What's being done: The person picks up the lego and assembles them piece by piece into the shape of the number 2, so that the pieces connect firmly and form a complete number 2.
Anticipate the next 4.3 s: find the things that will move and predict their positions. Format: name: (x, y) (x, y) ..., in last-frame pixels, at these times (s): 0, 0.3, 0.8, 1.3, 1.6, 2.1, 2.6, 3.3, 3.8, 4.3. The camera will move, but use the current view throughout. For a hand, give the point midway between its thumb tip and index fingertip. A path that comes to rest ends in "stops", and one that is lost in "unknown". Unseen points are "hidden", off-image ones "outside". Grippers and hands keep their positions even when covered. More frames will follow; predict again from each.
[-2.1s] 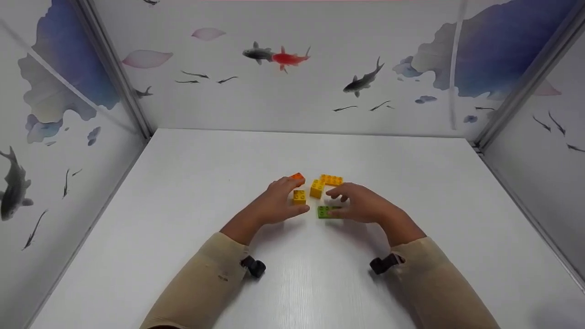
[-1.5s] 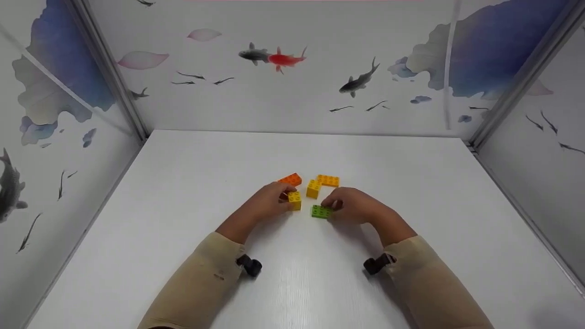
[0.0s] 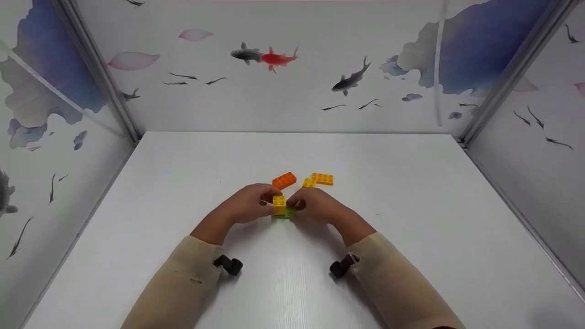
right hand: (294, 211) (294, 212) (294, 211) (294, 212) (294, 211) (294, 211) (299, 180) (292, 179) (290, 181) (297, 173)

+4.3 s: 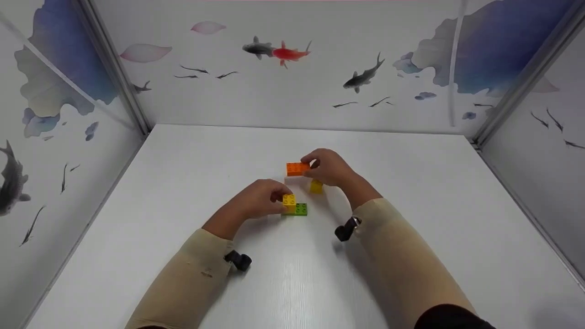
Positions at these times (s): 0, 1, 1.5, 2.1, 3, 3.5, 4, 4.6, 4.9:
orange long lego brick: (298, 169) (308, 180) (302, 186) (297, 193) (295, 196) stops
right hand: (307, 170) (316, 181) (310, 189) (306, 194) (304, 198) (304, 198) (304, 199) (304, 199) (308, 193)

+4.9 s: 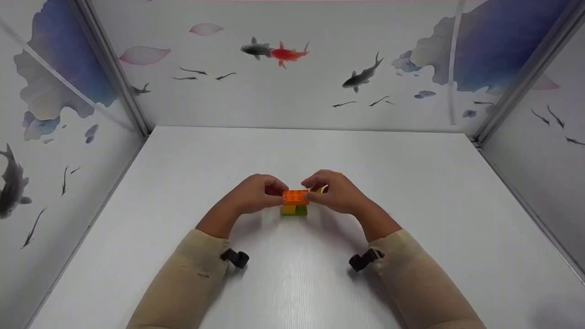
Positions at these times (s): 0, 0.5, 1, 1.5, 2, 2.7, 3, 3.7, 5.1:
yellow square lego brick: (319, 190) (319, 190) (317, 184) (317, 183) (312, 179) (303, 188) stops
right hand: (308, 193) (325, 178) (326, 182) (326, 182) (318, 177) (310, 184) (310, 186) (310, 189) (321, 178)

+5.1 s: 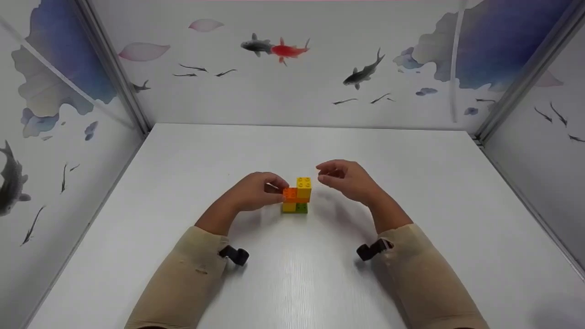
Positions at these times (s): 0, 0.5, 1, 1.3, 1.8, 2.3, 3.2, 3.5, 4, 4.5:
yellow flat lego plate: hidden (332, 173) (332, 173) (331, 174) (332, 170) (320, 162) (298, 178) stops
right hand: (321, 176) (342, 171) (343, 176) (342, 179) (343, 174) (333, 166) (312, 179) (310, 181) stops

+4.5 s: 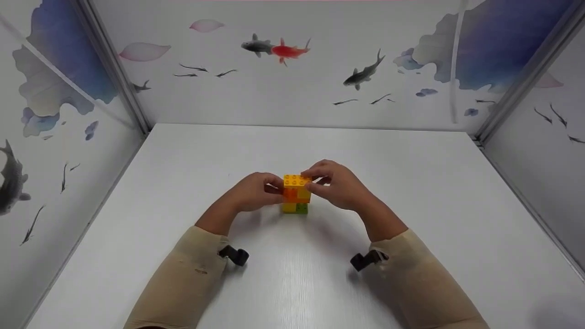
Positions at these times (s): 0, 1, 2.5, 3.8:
yellow square lego brick: (290, 207) (290, 207) (294, 195) (297, 191)
orange long lego brick: (293, 197) (294, 198) (301, 184) (303, 184)
yellow square lego brick: (303, 193) (303, 193) (309, 172) (309, 175)
yellow flat lego plate: (297, 181) (298, 181) (302, 161) (302, 169)
left hand: (291, 195) (291, 195) (294, 186) (288, 152)
right hand: (307, 183) (316, 182) (319, 181) (335, 164)

